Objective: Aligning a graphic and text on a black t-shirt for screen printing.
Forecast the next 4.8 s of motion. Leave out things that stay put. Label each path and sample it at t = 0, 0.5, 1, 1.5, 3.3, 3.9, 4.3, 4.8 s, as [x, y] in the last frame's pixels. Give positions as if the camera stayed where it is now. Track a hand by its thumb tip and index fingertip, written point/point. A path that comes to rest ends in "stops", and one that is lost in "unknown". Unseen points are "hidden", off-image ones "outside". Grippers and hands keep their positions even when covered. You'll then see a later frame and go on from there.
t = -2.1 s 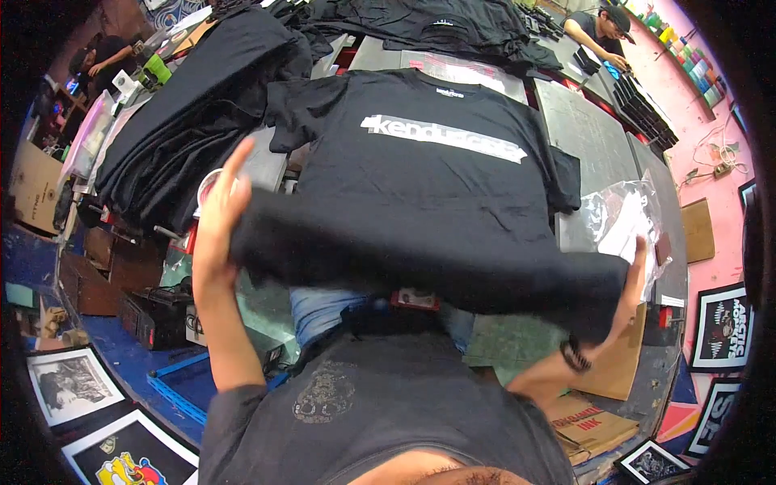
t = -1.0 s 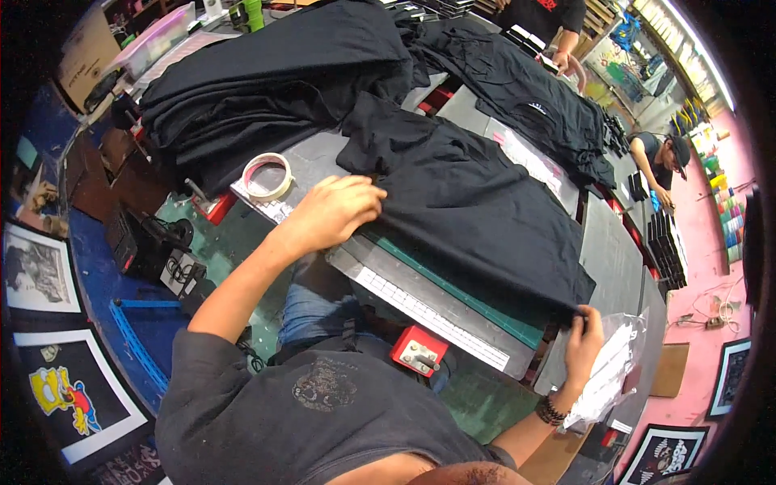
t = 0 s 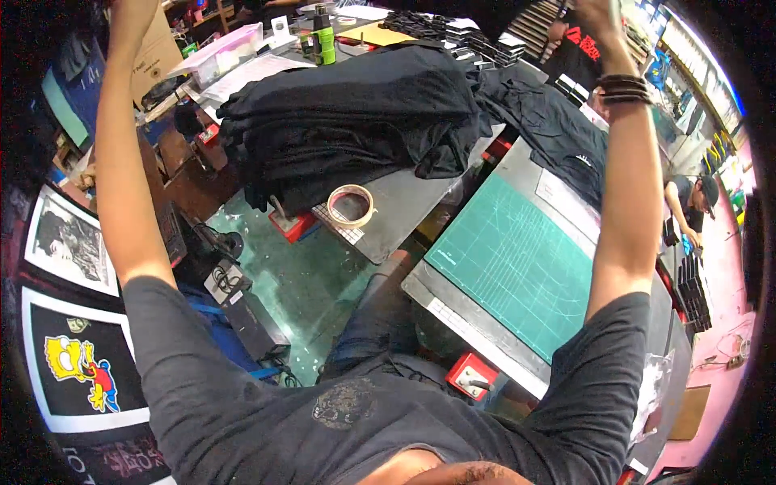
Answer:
black t-shirt with small white back logo: [552, 127] [552, 127] [565, 141] [578, 146] [565, 199] [576, 232] [582, 261] [516, 288]
left hand: outside [200, 177]/[202, 168] [250, 220]/[254, 216] [469, 255]/[477, 262] [585, 21]/[556, 5] unknown
right hand: outside [526, 137]/[533, 129] [601, 187]/[600, 187] [631, 175]/[628, 176] unknown

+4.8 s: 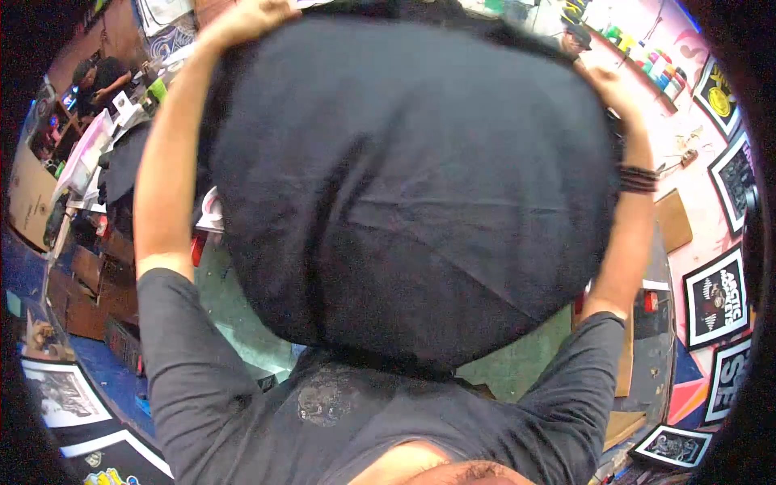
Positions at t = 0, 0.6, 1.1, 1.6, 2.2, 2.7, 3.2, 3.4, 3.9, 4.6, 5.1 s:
black t-shirt with small white back logo: [412, 194] [395, 244] [404, 262] [404, 259] [399, 240] [406, 222] [395, 224] [392, 229] [383, 237] [388, 234] [389, 234]
left hand: [290, 20]/[287, 21] [275, 226]/[287, 216] [411, 232]/[422, 203] [404, 241]/[414, 207] [292, 250]/[297, 232] [317, 86]/[317, 76] [279, 279]/[275, 273] [309, 287]/[295, 264] [232, 212]/[228, 193] [257, 287]/[250, 262] [279, 296]/[279, 282]
right hand: [575, 70]/[580, 80] [543, 253]/[540, 240] [542, 261]/[537, 248] [543, 263]/[537, 249] [543, 261]/[540, 246] [543, 145]/[544, 142] [506, 311]/[505, 308] [473, 306]/[480, 289] [578, 253]/[582, 237] [531, 311]/[530, 296] [501, 309]/[502, 288]

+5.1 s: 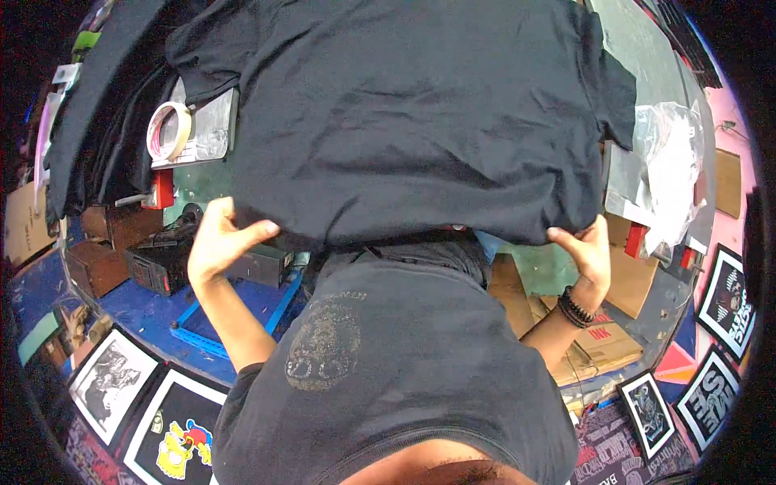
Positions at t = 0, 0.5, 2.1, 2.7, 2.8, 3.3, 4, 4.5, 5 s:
black t-shirt with small white back logo: [412, 115] [413, 107] [423, 94] [426, 90] [427, 89] [432, 81] [409, 78] [418, 79] [424, 76]
left hand: [269, 221]/[266, 198] [269, 222]/[268, 200] [270, 60]/[288, 44] [205, 126]/[216, 103] [193, 99]/[203, 79] [192, 39]/[193, 27] [193, 22]/[180, 29] [250, 33]/[236, 4] [266, 191]/[255, 184]
right hand: [552, 231]/[557, 201] [548, 235]/[562, 202] [626, 106]/[634, 115] [644, 135]/[658, 132] [640, 116]/[654, 106] [630, 92]/[644, 104] [598, 87]/[616, 74] [601, 86]/[618, 74] [577, 222]/[576, 208]

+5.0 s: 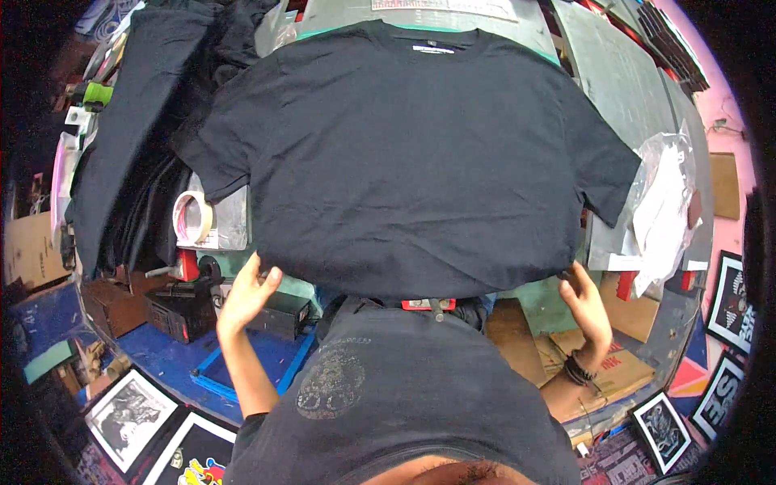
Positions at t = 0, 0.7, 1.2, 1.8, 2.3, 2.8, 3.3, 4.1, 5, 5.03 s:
left hand: [282, 271]/[272, 260] [279, 280]/[281, 268] [385, 78]/[370, 35] [394, 57]/[376, 25] [406, 63]/[403, 31] [410, 67]/[410, 40] [409, 67]/[409, 45] [393, 53]/[379, 21] stops
right hand: [564, 279]/[566, 263] [554, 292]/[552, 289] [471, 74]/[504, 35] [463, 61]/[487, 36] [459, 61]/[476, 31] [457, 65]/[460, 43] [457, 65]/[458, 48] [464, 57]/[488, 34] [444, 14]/outside [443, 15]/outside

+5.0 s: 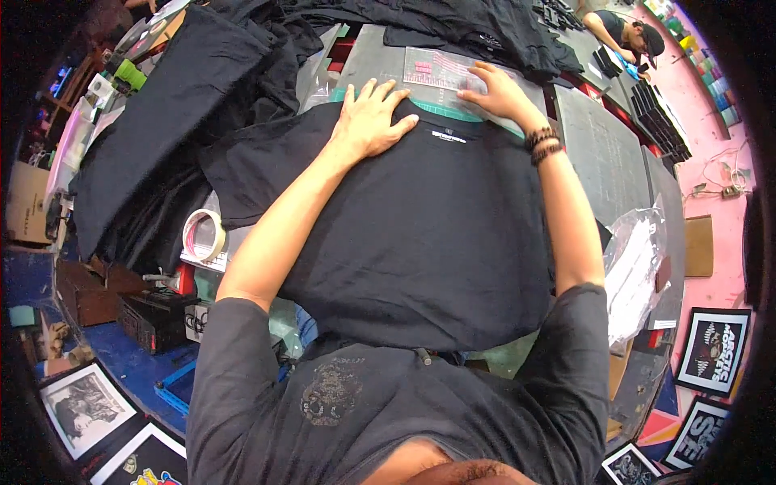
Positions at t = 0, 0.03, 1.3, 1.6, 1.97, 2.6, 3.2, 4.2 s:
clear alignment ruler with pink markings: [455, 75] [455, 76] [457, 217] [453, 206] [445, 164] [442, 159] stops
left hand: [414, 120]/[404, 89] [414, 120]/[404, 88] [392, 102]/[394, 85] [390, 92]/[391, 77] [355, 66]/[374, 67] [353, 65]/[374, 69] [388, 152]/[366, 103] [394, 169]/[367, 110]
right hand: [461, 93]/[471, 69] [459, 94]/[468, 68] [459, 248]/[463, 191] [460, 238]/[463, 183] [449, 193]/[455, 143] [444, 191]/[452, 135] [475, 192]/[522, 154] [477, 195]/[522, 156]

